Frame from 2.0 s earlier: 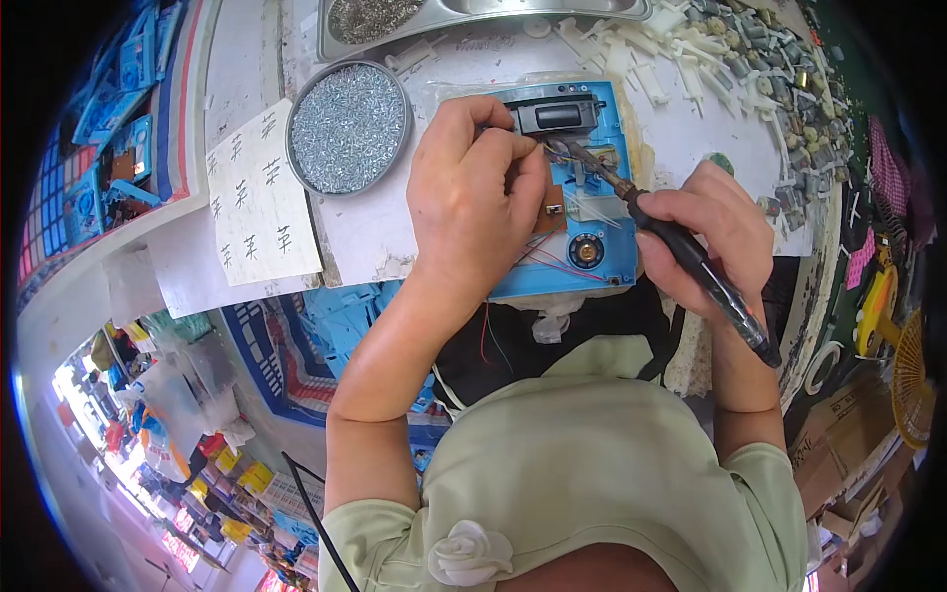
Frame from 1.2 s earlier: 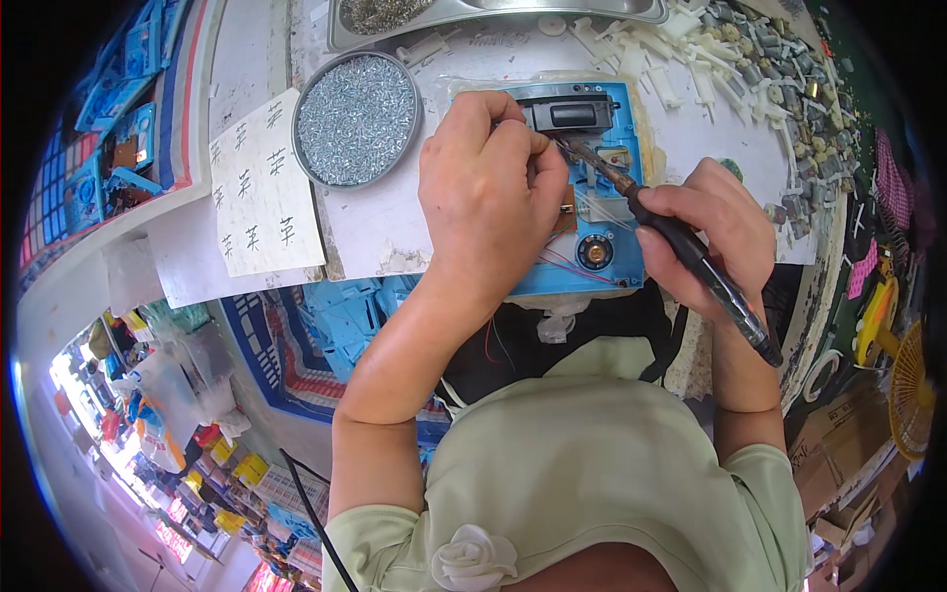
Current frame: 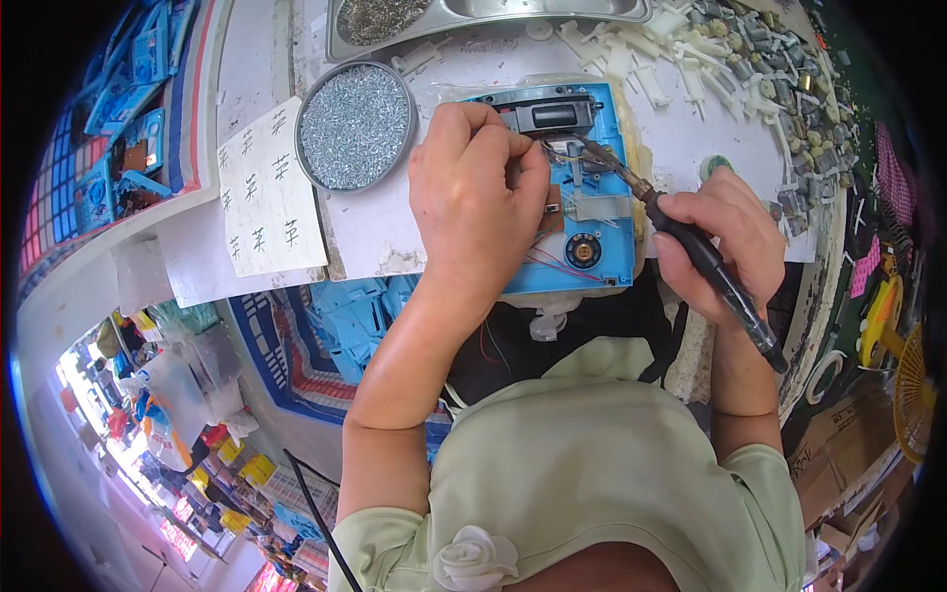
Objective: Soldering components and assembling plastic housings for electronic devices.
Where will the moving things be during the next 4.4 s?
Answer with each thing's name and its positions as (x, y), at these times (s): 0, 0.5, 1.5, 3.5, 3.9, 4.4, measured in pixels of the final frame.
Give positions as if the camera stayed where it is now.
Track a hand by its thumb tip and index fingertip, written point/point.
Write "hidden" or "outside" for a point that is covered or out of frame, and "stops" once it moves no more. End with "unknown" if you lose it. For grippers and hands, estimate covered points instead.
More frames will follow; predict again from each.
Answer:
black-handled soldering iron: (691, 240) (730, 228) (708, 282) (715, 281) (727, 282) (713, 288)
left hand: (527, 152)/(521, 150) (581, 219)/(604, 204) (557, 238)/(561, 227) (559, 234)/(564, 226) (554, 236)/(568, 225) (566, 240)/(566, 231)
right hand: (657, 231)/(670, 196) (708, 232)/(728, 190) (695, 289)/(697, 255) (698, 281)/(702, 252) (720, 286)/(727, 254) (691, 291)/(696, 263)

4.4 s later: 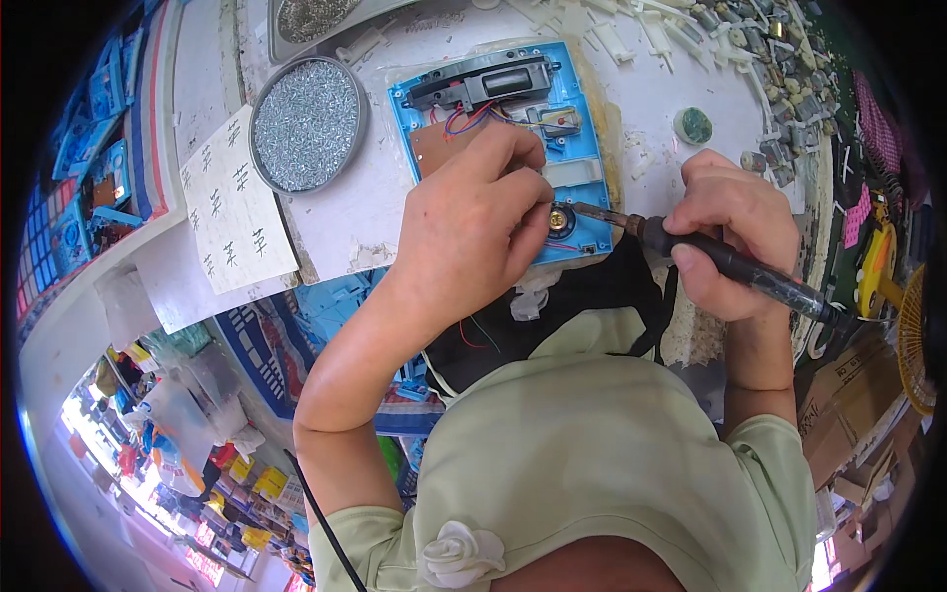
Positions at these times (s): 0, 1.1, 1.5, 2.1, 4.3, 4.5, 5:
black-handled soldering iron: (701, 247) (721, 197) (665, 171) (677, 189) (699, 238) (697, 246) (811, 261)
left hand: (537, 212)/(535, 202) (498, 193)/(510, 165) (518, 184)/(530, 167) (534, 200)/(540, 184) unknown
right hand: (678, 252)/(680, 221) (704, 229)/(715, 166) (612, 224)/(631, 154) (643, 215)/(654, 156) (666, 236)/(669, 212) (671, 250)/(674, 220) (819, 269)/(820, 235)

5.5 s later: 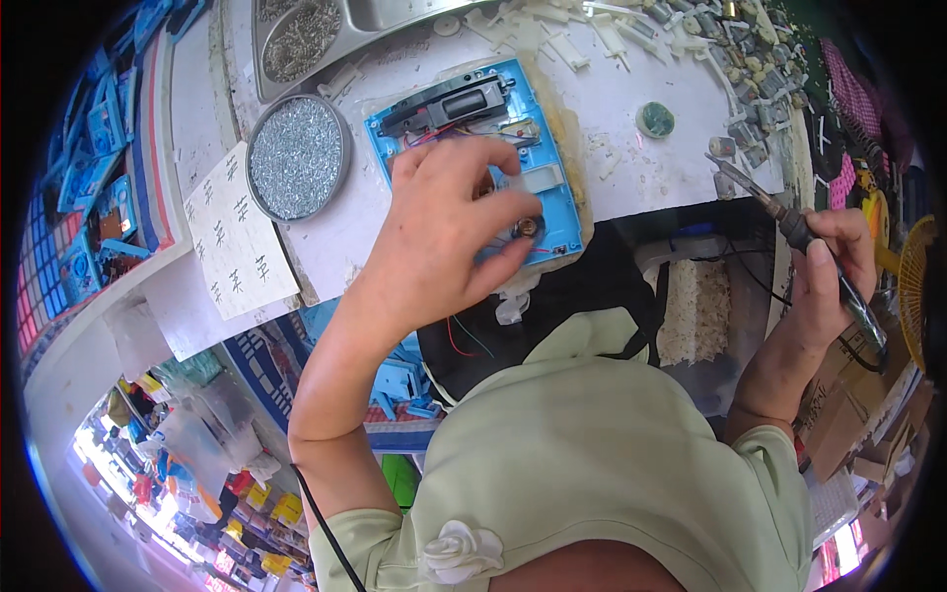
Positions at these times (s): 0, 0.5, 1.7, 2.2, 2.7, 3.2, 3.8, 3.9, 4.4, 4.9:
black-handled soldering iron: (806, 241) (902, 259) (882, 179) stops
left hand: (510, 233)/(520, 213) (515, 237)/(521, 216) (468, 227)/(470, 210) (498, 222)/(498, 187) (490, 176)/(490, 148) (488, 169)/(486, 144) (506, 170)/(517, 136) (506, 171)/(520, 137) (509, 172)/(519, 137) (514, 161)/(522, 131)
right hand: (814, 245)/(813, 219) (907, 258)/(907, 252) (550, 234)/(548, 212) (534, 135)/(564, 124) (526, 131)/(555, 123) (530, 126)/(552, 117) (563, 111)/(583, 100) (594, 99)/(607, 87) (560, 111)/(572, 119) (551, 108)/(573, 89)

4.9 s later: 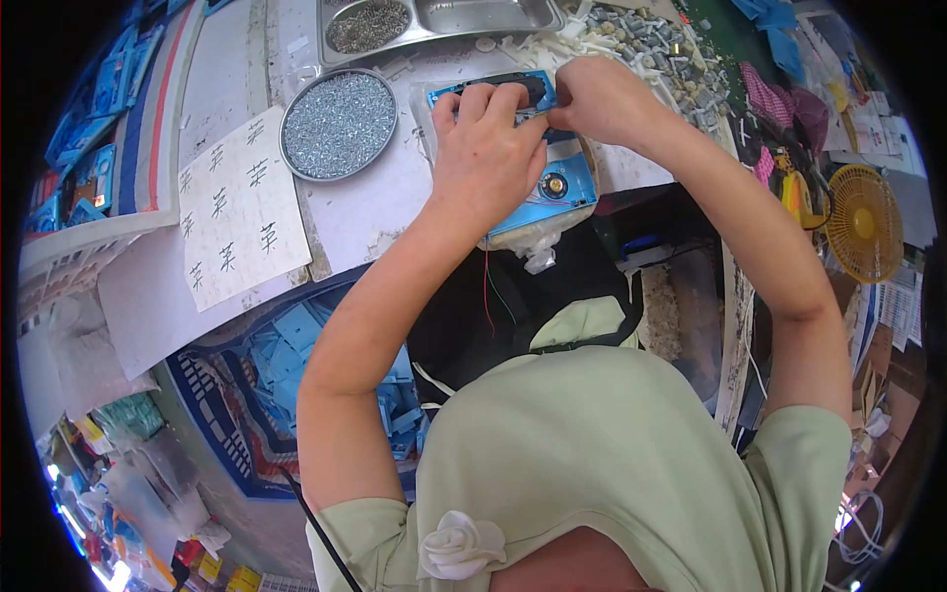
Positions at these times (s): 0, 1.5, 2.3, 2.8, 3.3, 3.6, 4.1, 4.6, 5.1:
left hand: (537, 146)/(546, 124) (504, 172)/(490, 123) unknown
right hand: (557, 116)/(571, 105) (527, 117)/(531, 116) unknown

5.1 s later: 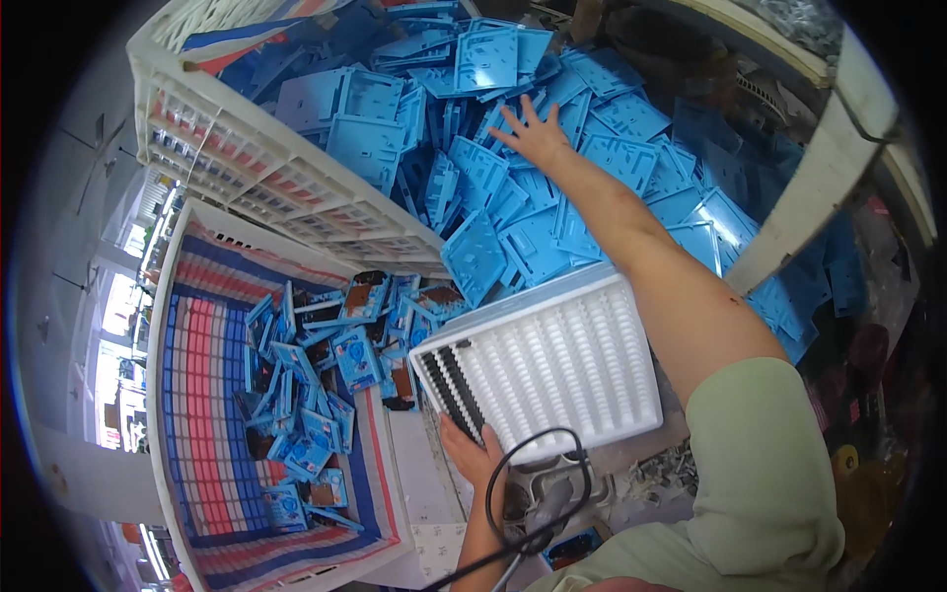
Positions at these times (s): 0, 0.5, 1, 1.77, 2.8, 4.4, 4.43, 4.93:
blue plastic housing panel: hidden hidden hidden hidden hidden (515, 150) (515, 150) (469, 171)
right hand: (526, 147)/(490, 129) (507, 158)/(471, 125) (546, 177)/(521, 154) (670, 165)/(684, 132) (629, 142)/(637, 135) (467, 198)/(438, 180) (460, 213)/(431, 198) (485, 199)/(464, 198)

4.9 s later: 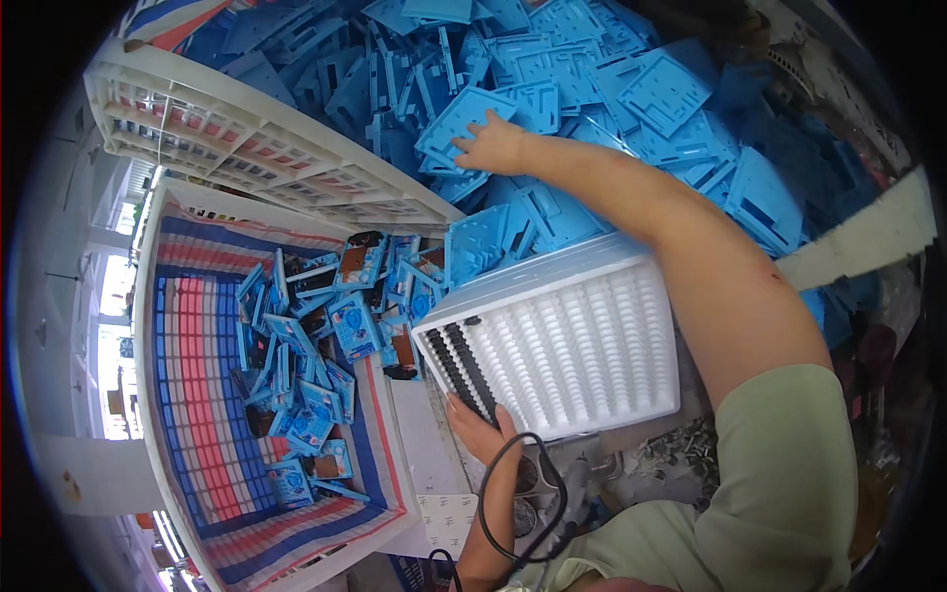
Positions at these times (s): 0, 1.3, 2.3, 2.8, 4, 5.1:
blue plastic housing panel: (466, 127) (524, 111) (524, 111) (524, 111) (530, 80) (522, 124)
left hand: (497, 408)/(448, 395) (491, 396)/(443, 384) (486, 410)/(439, 393) (448, 325)/(429, 294) (544, 83)/(565, 59) (628, 78)/(606, 22)
right hand: (484, 157)/(461, 157) (877, 268)/(865, 257) (767, 184)/(768, 162) (640, 135)/(619, 108) (700, 95)/(690, 61) (846, 274)/(855, 247)

